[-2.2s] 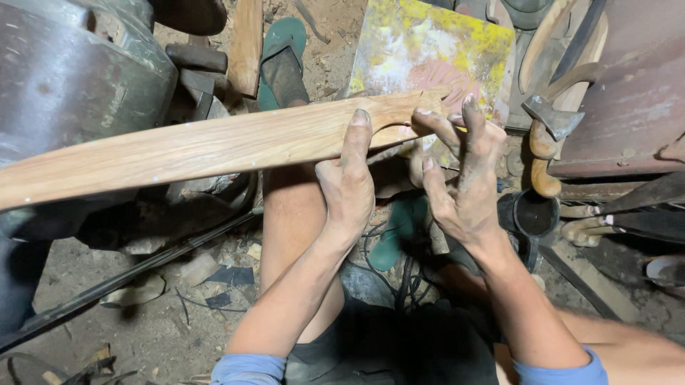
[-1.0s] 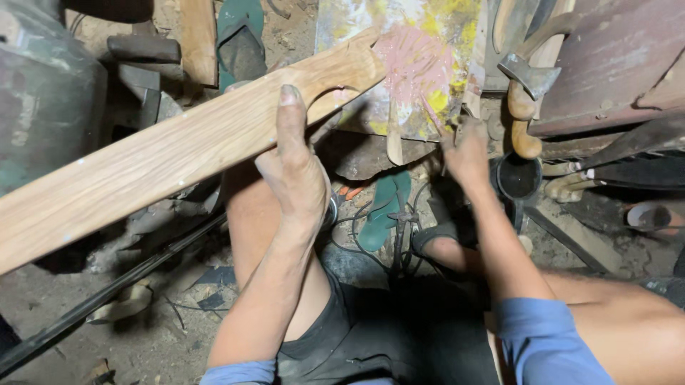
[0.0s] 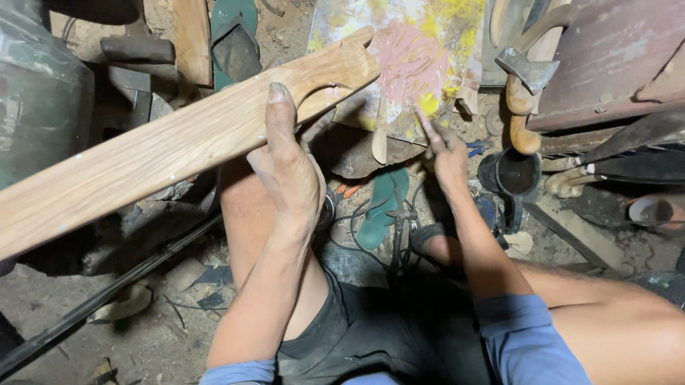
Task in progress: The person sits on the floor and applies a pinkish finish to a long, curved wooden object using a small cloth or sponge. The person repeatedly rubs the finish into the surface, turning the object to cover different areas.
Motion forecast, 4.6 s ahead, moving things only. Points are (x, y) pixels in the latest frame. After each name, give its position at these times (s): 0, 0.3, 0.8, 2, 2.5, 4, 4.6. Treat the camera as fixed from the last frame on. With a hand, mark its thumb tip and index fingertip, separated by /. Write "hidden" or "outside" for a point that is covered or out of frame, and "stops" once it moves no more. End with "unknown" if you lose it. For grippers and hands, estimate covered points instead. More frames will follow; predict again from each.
long curved wooden sheath: (189, 139) (184, 141) (158, 160) (154, 161) (158, 162) (159, 127) (281, 86)
thin applicator stick coated in pink putty: (426, 126) (419, 128) (394, 119) (413, 115) (388, 121) (451, 107) (427, 161)
left hand: (277, 96)/(283, 81) (273, 97)/(282, 81) (290, 95)/(297, 79) (296, 95)/(303, 84) (305, 98)/(285, 81) (302, 90)/(323, 89) (317, 91)/(320, 90)
right hand: (435, 136)/(434, 122) (427, 143)/(429, 124) (426, 149)/(427, 134) (438, 153)/(438, 135) (419, 153)/(416, 135) (475, 138)/(481, 115) (453, 182)/(463, 163)

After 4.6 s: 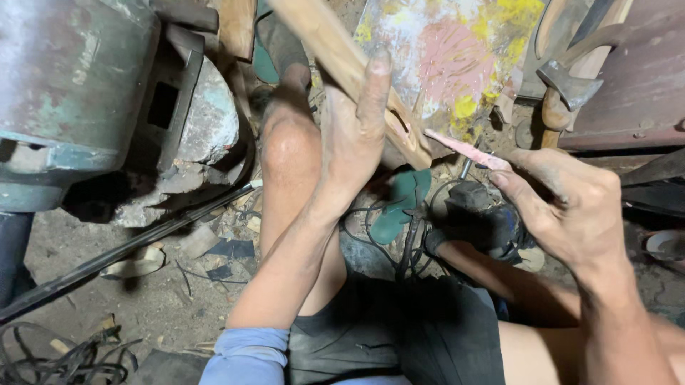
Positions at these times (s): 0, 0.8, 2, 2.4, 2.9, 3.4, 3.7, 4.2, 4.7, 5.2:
long curved wooden sheath: (340, 59) (385, 67) (396, 76) (416, 89) (410, 98) (418, 93) (415, 81) (382, 50) (268, 57) (278, 75)
thin applicator stick coated in pink putty: (473, 153) (466, 137) (578, 131) (536, 180) (477, 208) (495, 183) (526, 154) (494, 176) (471, 165) (477, 162)
left hand: (380, 65)/(374, 70) (416, 76)/(388, 50) (368, 65)/(417, 68) (384, 76)/(426, 73) (382, 73)/(424, 72) (387, 70)/(422, 63) (391, 73)/(423, 59) (412, 81)/(402, 44) (422, 98)/(412, 76) (431, 107)/(427, 96)
right hand: (498, 176)/(511, 158) (510, 151)/(526, 141) (588, 176)/(581, 153) (554, 208)/(561, 185) (507, 225)/(517, 201) (516, 215)/(538, 195) (548, 194)/(561, 176) (511, 214)/(530, 194) (483, 211)/(496, 190) (483, 204)/(495, 182)

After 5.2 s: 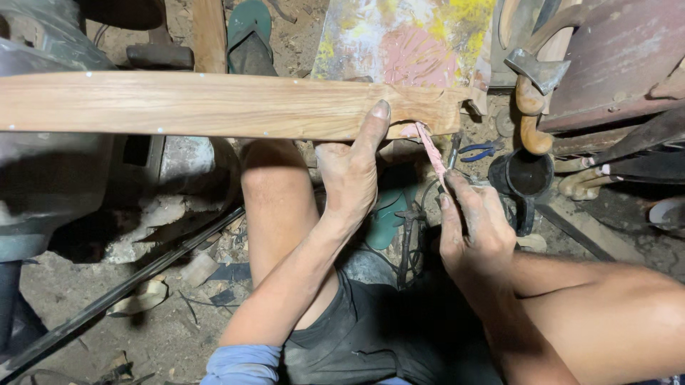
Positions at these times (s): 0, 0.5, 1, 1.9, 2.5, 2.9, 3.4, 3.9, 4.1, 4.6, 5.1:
long curved wooden sheath: (230, 105) (229, 122) (225, 111) (233, 108) (230, 94) (369, 90) (366, 92) (347, 92) (332, 86) (335, 85) (342, 82)
thin applicator stick coated in pink putty: (435, 157) (409, 167) (432, 153) (456, 141) (491, 133) (450, 186) (462, 181) (432, 102) (421, 98) (405, 86) (405, 86)
left hand: (379, 113)/(375, 102) (379, 116)/(381, 110) (354, 102)/(349, 91) (365, 104)/(362, 95) (356, 100)/(363, 100) (341, 74)/(355, 43) (336, 73)/(354, 44) (315, 77)/(332, 56) (303, 75)/(311, 53) (303, 64)/(295, 46) (301, 71)/(328, 42)
right hand: (448, 197)/(453, 174) (426, 203)/(430, 181) (451, 193)/(460, 174) (462, 188)/(472, 163) (494, 187)/(510, 162) (482, 201)/(479, 182) (485, 197)/(479, 179) (435, 115)/(457, 95) (423, 120)/(440, 95) (396, 152)/(426, 96) (348, 183)/(411, 98)

